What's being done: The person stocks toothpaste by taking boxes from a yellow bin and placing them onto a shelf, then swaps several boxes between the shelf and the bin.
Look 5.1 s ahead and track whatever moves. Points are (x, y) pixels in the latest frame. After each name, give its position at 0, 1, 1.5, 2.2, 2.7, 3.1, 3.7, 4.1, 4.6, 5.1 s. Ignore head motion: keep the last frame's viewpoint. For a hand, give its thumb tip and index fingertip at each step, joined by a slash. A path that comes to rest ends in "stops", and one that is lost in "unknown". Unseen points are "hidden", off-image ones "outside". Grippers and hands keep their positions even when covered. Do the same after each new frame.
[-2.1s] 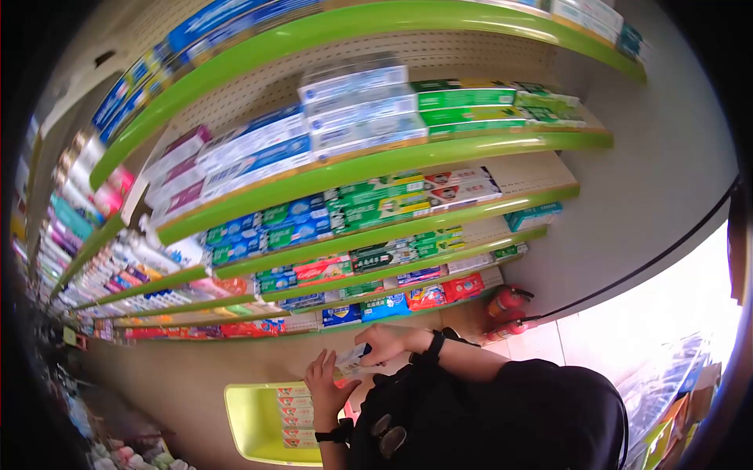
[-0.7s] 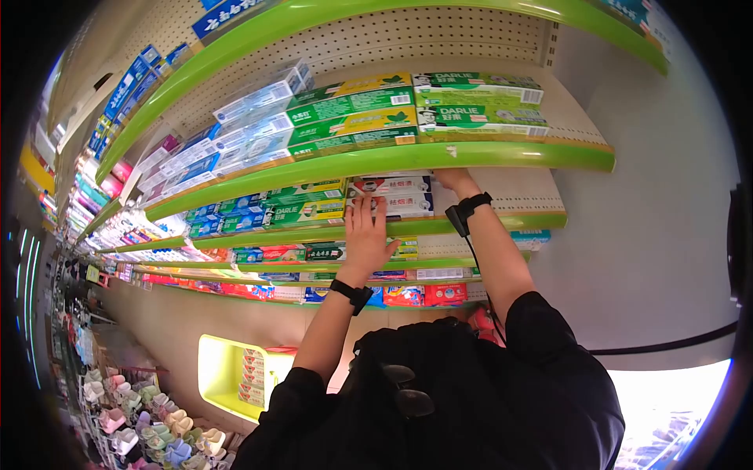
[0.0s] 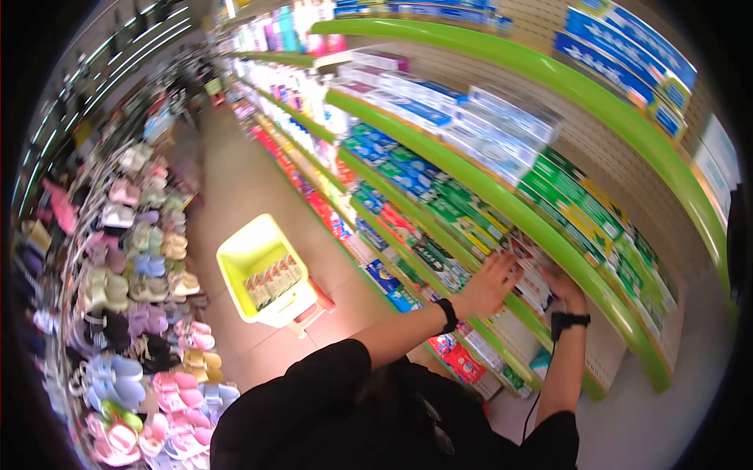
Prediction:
white and red toothpaste box: hidden (263, 291) (263, 291) (263, 291) (260, 278) (286, 225) (404, 277) (480, 288) (593, 296) hidden
left hand: (502, 305)/(520, 266) (361, 304)/(361, 302) (274, 276)/(272, 275) (271, 294)/(267, 286) (276, 285)/(268, 275) (283, 255)/(282, 225) (389, 289)/(409, 273) (462, 293)/(482, 269) (512, 294)/(520, 272) (503, 298)/(508, 274)
right hand: (539, 270)/(546, 250) (534, 268)/(540, 261) (303, 269)/(306, 266) (300, 282)/(307, 277) (286, 265)/(296, 260) (276, 255)/(294, 231) (412, 309)/(420, 285) (489, 325)/(510, 293) (594, 305)/(610, 290) (572, 269)/(576, 251)

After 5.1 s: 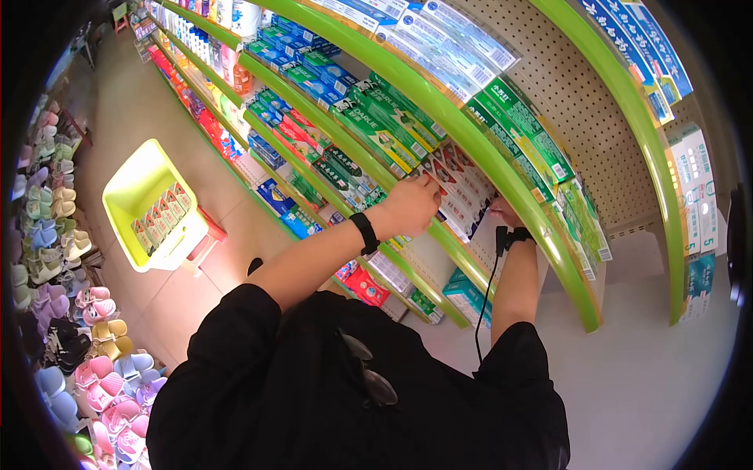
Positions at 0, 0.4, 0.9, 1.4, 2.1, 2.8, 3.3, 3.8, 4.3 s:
white and red toothpaste box: hidden hidden hidden (153, 231) (153, 231) (149, 225) (155, 230) (176, 162) (286, 187)
left hand: (426, 223)/(433, 197) (427, 222)/(434, 196) (429, 219)/(433, 204) (237, 175)/(224, 189) (158, 234)/(147, 223) (172, 234)/(160, 235) (171, 234)/(171, 232) (168, 178)/(176, 164) (259, 206)/(285, 177)
right hand: (493, 200)/(497, 183) (497, 190)/(493, 166) (469, 207)/(476, 188) (311, 221)/(315, 212) (154, 201)/(159, 191) (195, 211)/(204, 205) (191, 209)/(199, 199) (168, 192)/(192, 164) (295, 208)/(313, 189)

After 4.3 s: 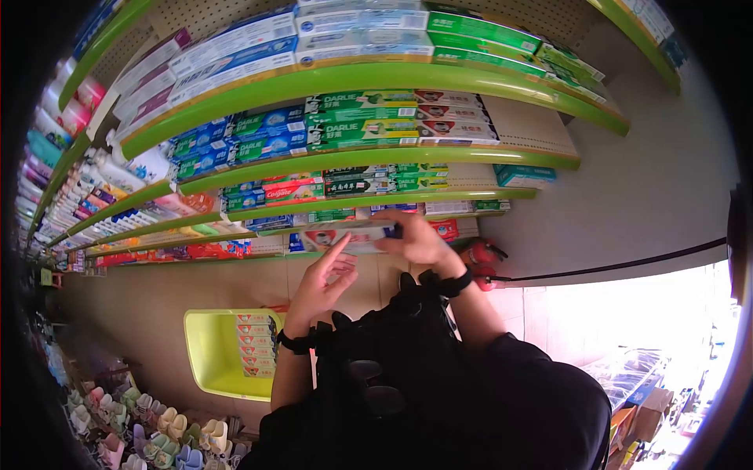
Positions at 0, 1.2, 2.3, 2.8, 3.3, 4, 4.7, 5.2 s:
white and red toothpaste box: (349, 237) (485, 89) hidden hidden hidden hidden hidden hidden
left hand: (355, 273)/(347, 234) (433, 163)/(412, 135) (431, 171)/(416, 128) (431, 169)/(415, 128) (430, 163)/(414, 130) (424, 157)/(417, 135) (300, 282)/(297, 292) (277, 368)/(275, 374)
right hand: (379, 245)/(374, 219) (480, 73)/(481, 56) (440, 71)/(442, 59) (442, 75)/(442, 63) (436, 79)/(434, 65) (438, 83)/(427, 71) (440, 161)/(444, 155) (271, 352)/(260, 341)

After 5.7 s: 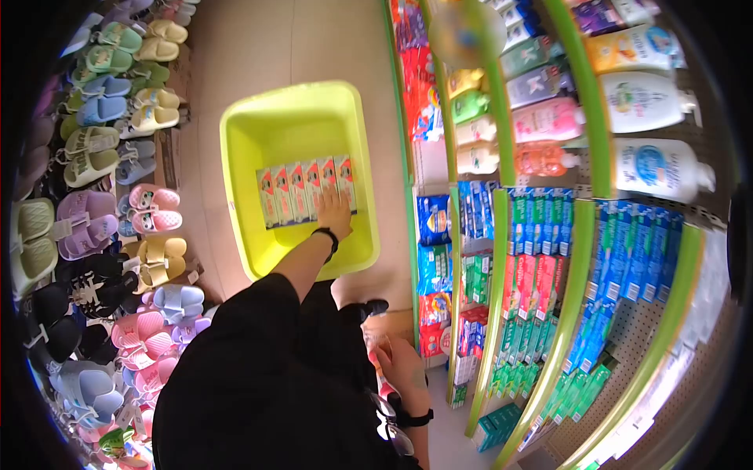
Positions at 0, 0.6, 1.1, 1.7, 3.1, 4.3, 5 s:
white and red toothpaste box: (346, 180) (345, 175) (345, 166) (341, 153) (455, 321) (522, 463) (566, 411)
left hand: (350, 227)/(343, 192) (348, 207)/(350, 183) (329, 184)/(331, 178) (346, 187)/(340, 146) (431, 382)/(470, 370) outside (517, 447)/(529, 443)
right hand: (374, 351)/(386, 332) (378, 334)/(393, 318) (393, 352)/(409, 335) (383, 331)/(395, 317) (457, 364)/(456, 344) outside (553, 438)/(558, 435)

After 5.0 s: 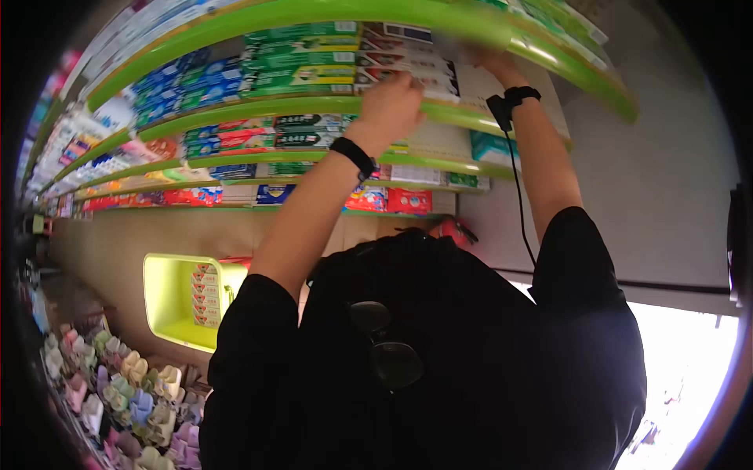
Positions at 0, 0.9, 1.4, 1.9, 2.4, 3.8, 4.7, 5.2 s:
white and red toothpaste box: hidden hidden hidden hidden hidden (201, 277) (155, 248) (300, 127)
left hand: (417, 110)/(410, 88) (421, 116)/(414, 92) (422, 113)/(415, 92) (421, 114)/(416, 93) (319, 143)/(311, 154) (212, 277)/(205, 271) (189, 259)/(151, 241) (345, 176)/(308, 127)
right hand: (450, 42)/(464, 35) (443, 19)/(446, 17) (435, 25)/(441, 22) (438, 53)/(446, 32) (366, 140)/(360, 129) (238, 270)/(245, 259) (194, 275)/(182, 231) (332, 169)/(324, 121)

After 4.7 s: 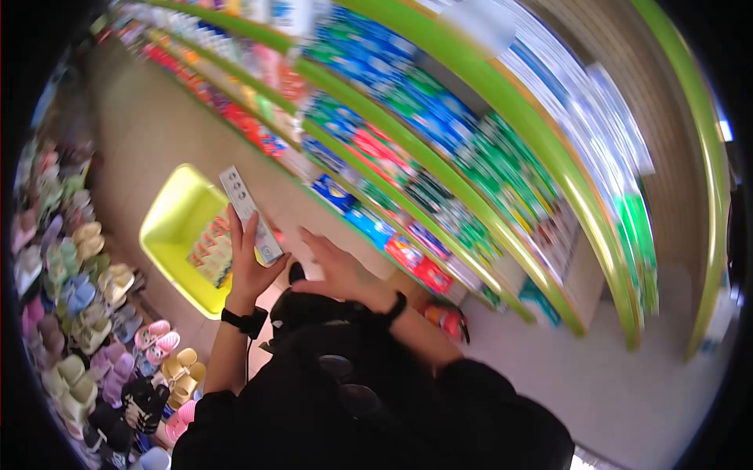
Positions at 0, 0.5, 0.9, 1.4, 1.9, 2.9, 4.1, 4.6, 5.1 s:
white and red toothpaste box: (251, 216) (507, 270) (583, 282) (564, 227) (565, 210) (572, 219) hidden hidden hidden
white and red toothpaste box: hidden hidden hidden hidden hidden hidden (227, 219) (224, 213) (207, 210)
left hand: (283, 253)/(257, 211) (498, 315)/(521, 288) (544, 304)/(565, 282) (535, 282)/(535, 270) (530, 286)/(532, 274) (526, 305)/(533, 288) (250, 234)/(236, 223) (240, 226)/(234, 216) (228, 227)/(220, 206)
right hand: (298, 289)/(304, 230) (496, 307)/(517, 273) (595, 301)/(589, 286) (594, 237)/(589, 233) (582, 227)/(586, 220) (580, 237)/(594, 230) (274, 263)/(276, 253) (272, 264)/(279, 257) (266, 251)/(268, 236)

